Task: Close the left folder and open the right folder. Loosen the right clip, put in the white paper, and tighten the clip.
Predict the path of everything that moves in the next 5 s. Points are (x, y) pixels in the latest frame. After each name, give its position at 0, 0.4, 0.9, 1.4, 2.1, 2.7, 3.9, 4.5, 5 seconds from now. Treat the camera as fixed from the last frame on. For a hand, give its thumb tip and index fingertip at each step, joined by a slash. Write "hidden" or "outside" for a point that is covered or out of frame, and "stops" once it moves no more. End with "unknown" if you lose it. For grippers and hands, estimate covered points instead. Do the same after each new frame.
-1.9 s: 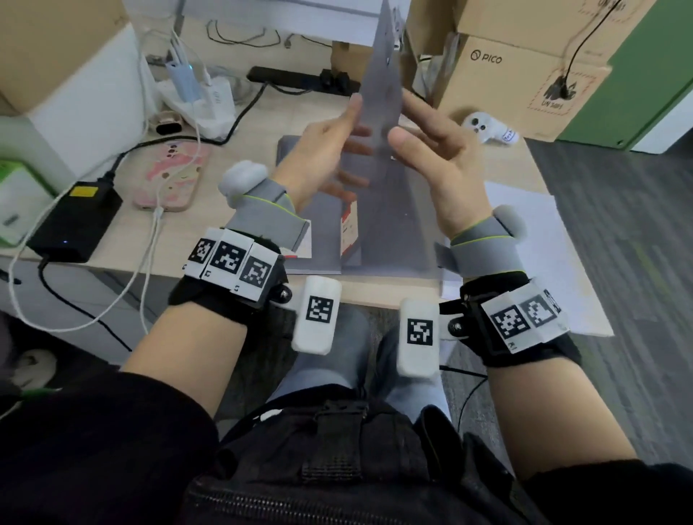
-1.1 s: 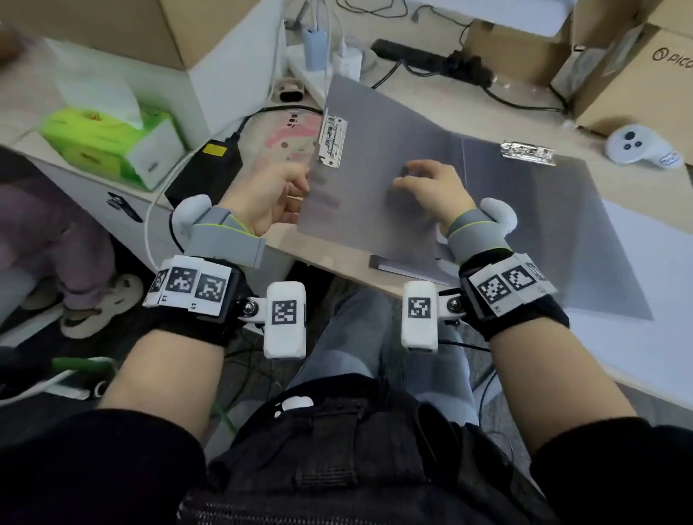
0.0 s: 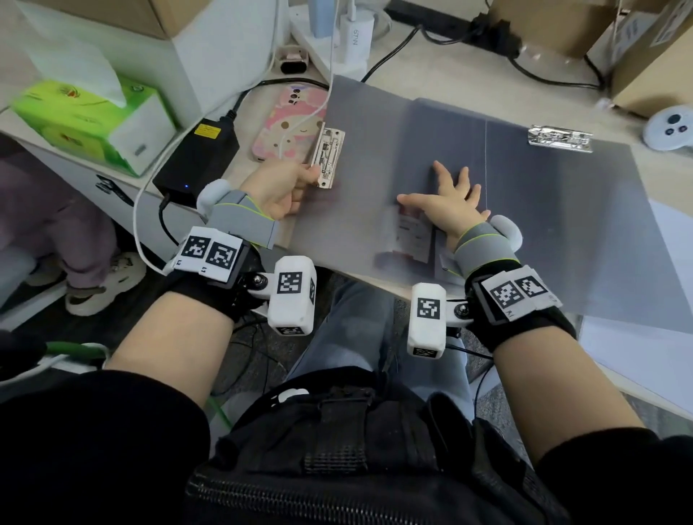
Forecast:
gray clip folder: (485, 206) (486, 202) (488, 211) (462, 221) (462, 221) (470, 227) (473, 244) (477, 249) (483, 245)
left hand: (318, 171)/(328, 173) (312, 154)/(312, 183) (315, 154)/(341, 131) (390, 157)/(424, 146) (535, 170)/(552, 162) (542, 160)/(550, 157) (630, 150)/(632, 148) (617, 171)/(659, 177) (610, 176)/(640, 177)
right hand: (398, 198)/(432, 164) (402, 198)/(433, 166) (409, 199)/(439, 171) (450, 202)/(469, 190) (602, 208)/(611, 196) (651, 237)/(651, 226) (597, 220)/(624, 202) (600, 221)/(627, 205) (605, 231)/(632, 209)

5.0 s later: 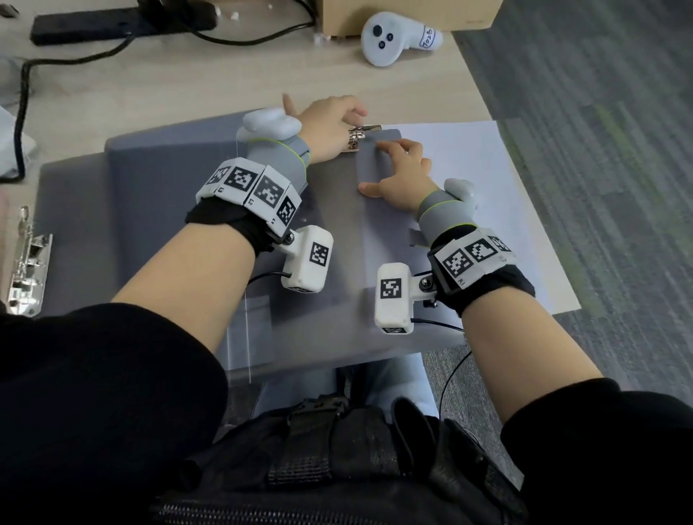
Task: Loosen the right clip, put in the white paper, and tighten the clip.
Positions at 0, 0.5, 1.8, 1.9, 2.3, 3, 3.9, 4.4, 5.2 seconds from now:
gray clip folder: (265, 260) (285, 262) (242, 253) (243, 253) (242, 250) (252, 255) stops
white paper sheet: (482, 206) (482, 206) (465, 216) (465, 216) (477, 210) (653, 153) (422, 101) (351, 225) (338, 245)
left hand: (329, 132)/(362, 115) (357, 138)/(391, 122) (417, 233)/(439, 210) (418, 234)/(438, 211) (419, 232)/(440, 206) (480, 179)/(466, 163) (305, 178)/(307, 155) (277, 229)/(295, 231) (257, 240)/(269, 242)
right hand: (360, 185)/(377, 147) (401, 186)/(408, 158) (511, 240)/(524, 202) (509, 240)/(521, 203) (499, 240)/(498, 215) outside (453, 221)/(483, 171) (425, 219)/(429, 205) (404, 236)/(419, 225)

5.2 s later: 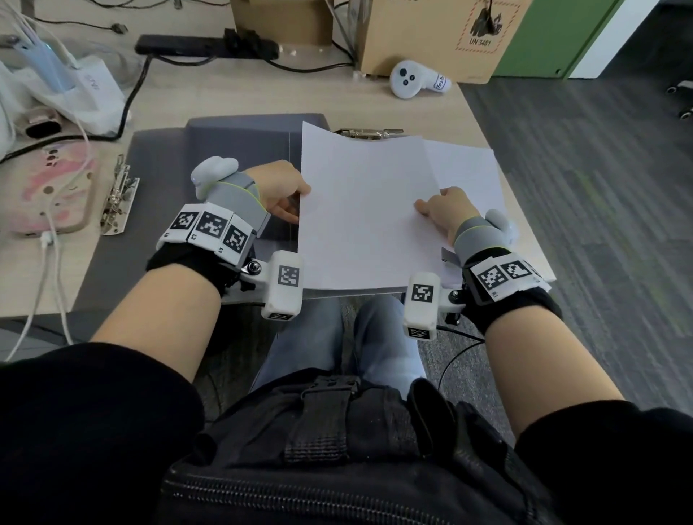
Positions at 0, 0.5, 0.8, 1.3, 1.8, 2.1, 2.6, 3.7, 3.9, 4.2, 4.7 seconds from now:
white paper sheet: (366, 211) (362, 214) (361, 214) (361, 215) (365, 218) (368, 219) (359, 228) stops
left hand: (307, 194)/(314, 199) (301, 189)/(307, 198) (299, 191)/(300, 197) (303, 185)/(299, 185) (309, 176)/(341, 165) (344, 186)/(342, 170) (348, 184)/(343, 148) (346, 179)/(328, 113) (345, 181)/(330, 126) stops
right hand: (420, 206)/(431, 205) (419, 200)/(431, 190) (421, 201)/(428, 188) (423, 204)/(424, 197) (422, 207)/(426, 202) (412, 189)/(422, 179) (385, 140)/(392, 131) (362, 134)/(341, 123) (358, 135)/(336, 127) (364, 140)/(347, 134) (364, 138)/(352, 133)

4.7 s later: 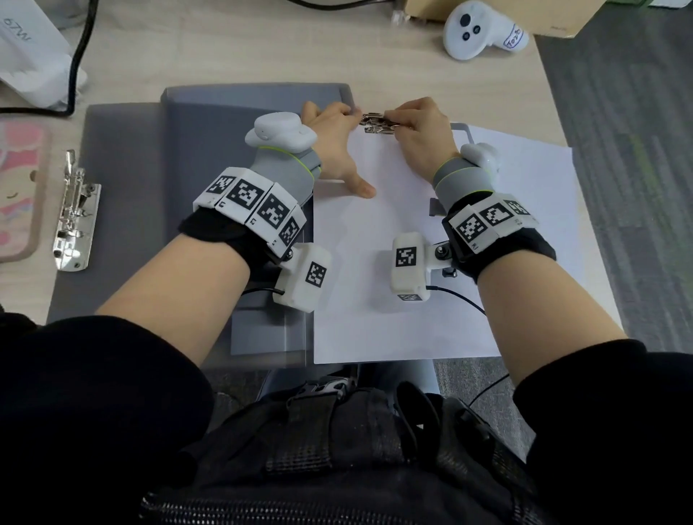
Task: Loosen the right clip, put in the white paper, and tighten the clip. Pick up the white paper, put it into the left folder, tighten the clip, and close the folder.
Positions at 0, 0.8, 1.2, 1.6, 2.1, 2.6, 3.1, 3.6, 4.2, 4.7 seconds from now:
gray clip folder: (307, 222) (307, 222) (307, 222) (307, 222) (307, 222) (307, 222) (307, 222) (307, 222) (323, 164) (327, 169)
white paper sheet: (379, 233) (426, 223) stops
white paper sheet: (531, 195) (531, 195) (514, 232) (534, 221) (682, 139) (615, 102) (346, 57) (215, 193) (199, 218) (202, 225)
left hand: (373, 193)/(354, 112) (463, 233)/(458, 181) (463, 264)/(468, 214) (461, 266)/(461, 221) (548, 191)/(511, 170) (476, 155)/(513, 129) (216, 146)/(229, 150) (35, 229)/(53, 207) (54, 217)/(54, 179) (50, 226)/(56, 172)
right hand: (404, 128)/(386, 115) (518, 214)/(536, 194) (541, 261)/(573, 255) (573, 275)/(581, 282) outside (628, 238)/(651, 233) (403, 186)/(416, 184) (263, 237)/(270, 216) (243, 244)/(248, 226) (242, 254)/(248, 237)

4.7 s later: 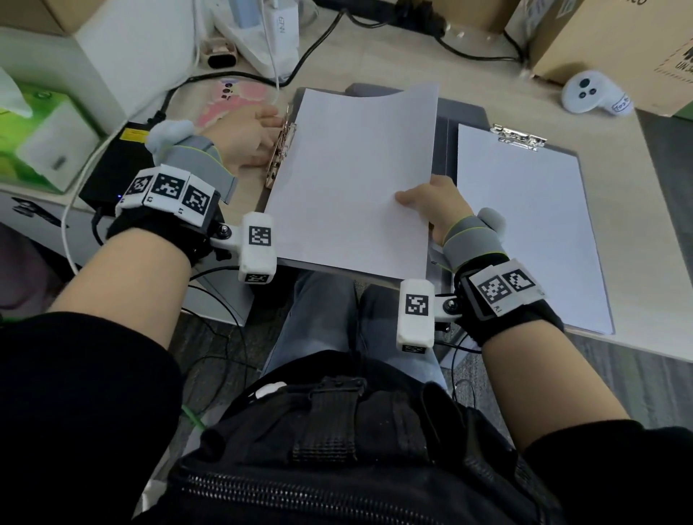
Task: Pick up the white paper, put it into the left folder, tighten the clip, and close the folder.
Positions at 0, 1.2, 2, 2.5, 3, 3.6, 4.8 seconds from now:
gray clip folder: (446, 171) (447, 180) (451, 178) (449, 180) (447, 175) (457, 204) (544, 225)
white paper sheet: (355, 182) (349, 187) (350, 180) (350, 181) (350, 181) (362, 160) hidden
left hand: (267, 149)/(277, 117) (264, 147)/(270, 184) (275, 138)/(282, 183) (276, 167)/(275, 178) (268, 173)/(270, 182) (282, 151)/(307, 116) (497, 230)/(471, 207)
right hand: (398, 200)/(400, 192) (399, 198)/(401, 194) (398, 193)/(402, 195) (408, 202)/(412, 192) (403, 191)/(425, 180) (383, 201)/(395, 171) (638, 307)/(622, 285)

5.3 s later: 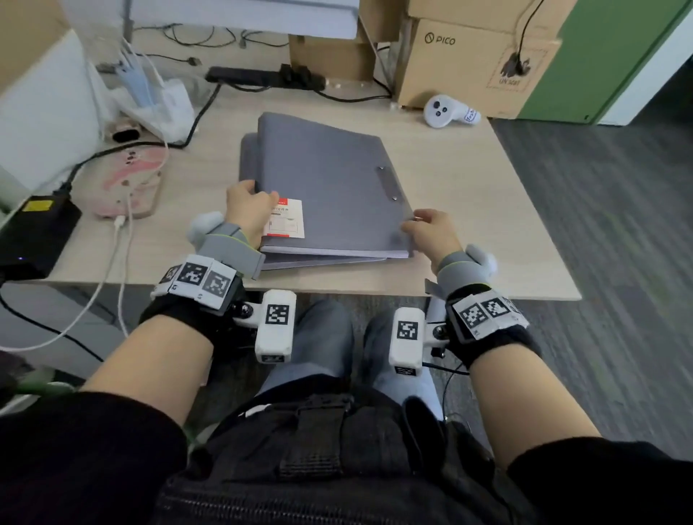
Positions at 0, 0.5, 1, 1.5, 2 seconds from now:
gray clip folder: (330, 189) (305, 191) (313, 198) stops
left hand: (277, 200)/(282, 194) (260, 219)/(252, 212) (256, 221)/(262, 218) (252, 213)/(252, 213) (252, 198)/(246, 192)
right hand: (399, 229)/(398, 222) (372, 225)/(380, 213) (383, 233)/(400, 221) (379, 218)/(396, 214) (375, 210)/(389, 207)

